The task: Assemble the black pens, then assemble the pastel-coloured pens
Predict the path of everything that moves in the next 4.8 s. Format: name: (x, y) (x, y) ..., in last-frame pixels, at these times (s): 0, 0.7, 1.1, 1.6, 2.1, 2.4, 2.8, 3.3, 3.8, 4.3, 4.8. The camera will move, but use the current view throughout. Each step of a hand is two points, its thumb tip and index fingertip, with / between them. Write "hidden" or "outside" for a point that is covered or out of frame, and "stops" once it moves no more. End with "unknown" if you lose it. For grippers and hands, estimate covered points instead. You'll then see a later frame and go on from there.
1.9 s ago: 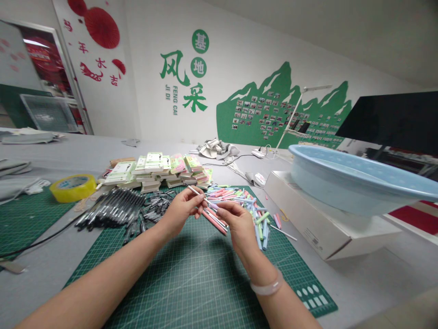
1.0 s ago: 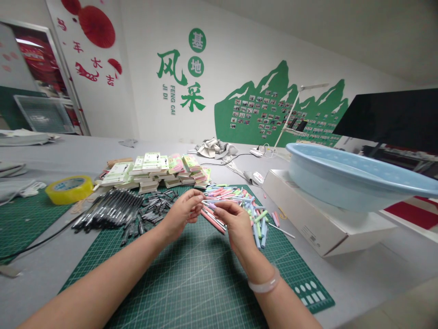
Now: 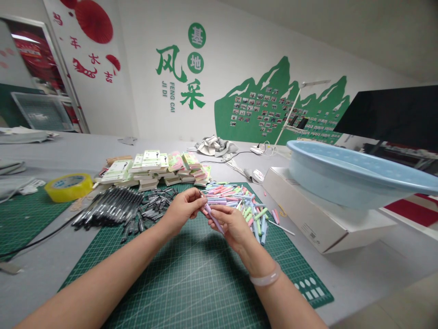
pastel purple pen barrel: (214, 218) (216, 218) (240, 206) (248, 202) (253, 198) (251, 198) (251, 198) (227, 203) (227, 203) (227, 203) (237, 203)
white pen refill: (204, 199) (209, 200) (239, 185) (248, 181) (253, 180) (251, 180) (249, 179) hidden hidden hidden hidden
left hand: (209, 198)/(205, 202) (210, 199)/(212, 196) (192, 194)/(194, 196) (219, 210)/(224, 211) (236, 213)/(237, 214) (240, 210)/(242, 210) (236, 199)/(237, 199) (216, 183)/(215, 181) (217, 184)/(217, 182) (222, 190)/(222, 189) (203, 190)/(205, 189)
right hand: (212, 211)/(209, 208) (217, 204)/(214, 209) (243, 191)/(240, 195) (250, 188)/(247, 192) (255, 187)/(252, 191) (253, 187)/(251, 191) (253, 187)/(250, 192) (226, 198)/(224, 202) (226, 198)/(224, 201) (227, 197)/(224, 201) (236, 193)/(233, 198)

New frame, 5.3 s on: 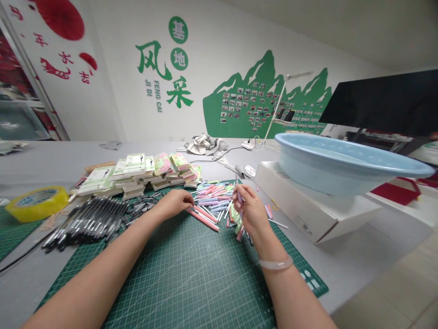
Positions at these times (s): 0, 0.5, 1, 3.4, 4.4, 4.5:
pastel purple pen barrel: (240, 197) (238, 198) (238, 198) (206, 211) (196, 213) (198, 213)
left hand: (192, 206)/(195, 207) (190, 201)/(194, 201) (208, 203)/(209, 202) (218, 211)/(222, 209) (239, 221)/(242, 218) (231, 208)/(235, 205)
right hand: (240, 187)/(237, 191) (238, 187)/(235, 191) (239, 187)/(236, 191) (206, 207)/(201, 212) (197, 195)/(191, 195) unknown

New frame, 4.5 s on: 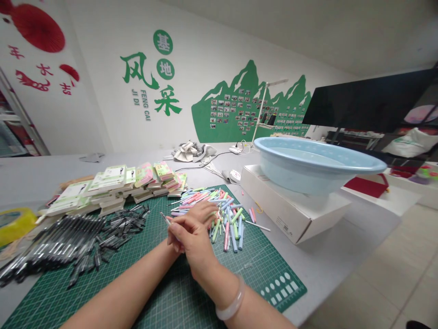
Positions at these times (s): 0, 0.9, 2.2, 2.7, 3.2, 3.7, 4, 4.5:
pastel purple pen barrel: (173, 225) (192, 225) (187, 223) (186, 227) (186, 226) (184, 224) (184, 227) (185, 228)
pastel purple pen cap: hidden (175, 189) (179, 201) stops
left hand: (211, 216)/(216, 213) (179, 197)/(181, 194) (183, 211)/(188, 209) (181, 211)/(186, 208) (183, 212)/(189, 209) stops

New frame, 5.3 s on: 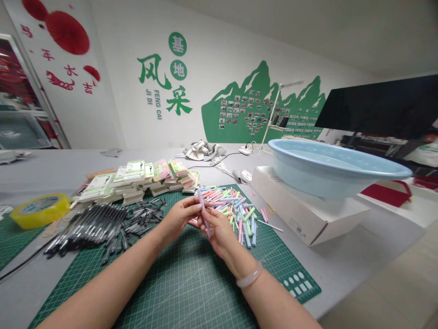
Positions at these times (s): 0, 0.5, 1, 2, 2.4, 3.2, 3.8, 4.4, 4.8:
pastel purple pen barrel: (206, 220) (205, 222) (203, 223) (194, 213) (192, 214) (184, 203) (180, 206) (180, 214) (182, 215)
pastel purple pen cap: (201, 196) (198, 198) (198, 198) (189, 199) (187, 198) (182, 185) (179, 198) stops
left hand: (204, 206)/(209, 204) (200, 201)/(204, 201) (200, 201)/(205, 202) (189, 194)/(191, 197) (188, 191)/(191, 194) (187, 196)/(190, 195) (183, 206)/(181, 207) (180, 206)/(181, 202) (183, 207)/(183, 202)
right hand: (203, 211)/(200, 214) (203, 209)/(197, 217) (201, 211)/(197, 220) (196, 224)/(192, 216) (192, 231)/(189, 220) (198, 219)/(197, 203) (207, 211)/(207, 204) (223, 201)/(220, 198) (214, 214)/(209, 208)

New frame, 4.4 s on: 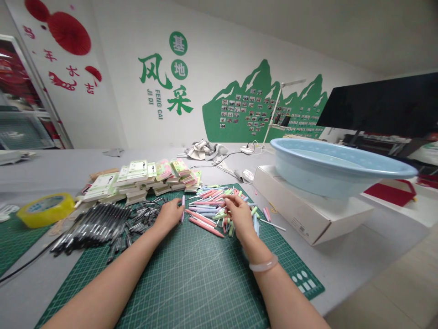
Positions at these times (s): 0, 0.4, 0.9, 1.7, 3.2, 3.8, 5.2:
pastel blue pen barrel: hidden hidden hidden hidden (238, 196) (230, 207) (249, 197)
left hand: (183, 205)/(184, 202) (185, 206)/(186, 202) (191, 210)/(196, 207) (202, 212)/(205, 208) (226, 226)/(226, 226) (220, 211)/(219, 209) (232, 226)/(234, 225)
right hand: (225, 200)/(223, 198) (216, 213)/(211, 207) (217, 215)/(211, 212) (218, 215)/(215, 212) (239, 195)/(240, 197) (231, 200)/(231, 200) (239, 194)/(239, 195)

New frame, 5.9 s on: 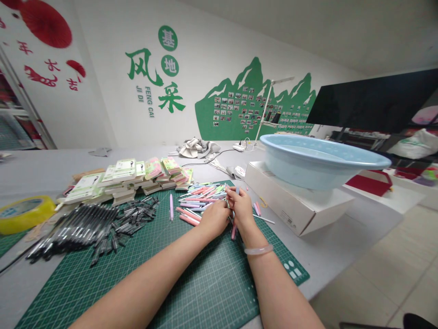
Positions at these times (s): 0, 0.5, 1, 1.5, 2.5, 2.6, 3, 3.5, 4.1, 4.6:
pastel blue pen barrel: (237, 192) (241, 191) (243, 192) (242, 191) (224, 198) (220, 199) (211, 205) (212, 207) (234, 195) (237, 193)
white pen refill: hidden hidden hidden hidden (193, 197) (194, 200) (187, 197) (195, 205) (214, 212) (235, 227)
left hand: (228, 217)/(231, 216) (230, 220)/(232, 223) (228, 226)/(231, 228) (217, 219)/(223, 219) (196, 197)/(195, 194) (193, 197)/(193, 193) (186, 192)/(187, 190) (195, 200)/(197, 196) (212, 218)/(216, 225) (233, 242)/(230, 236)
right hand: (227, 189)/(229, 191) (231, 188)/(233, 190) (232, 188)/(234, 190) (231, 189)/(233, 190) (215, 197)/(214, 197) (211, 200)/(211, 200) (202, 208)/(200, 206) (203, 205)/(202, 204) (224, 192)/(225, 192) (225, 192)/(227, 192)

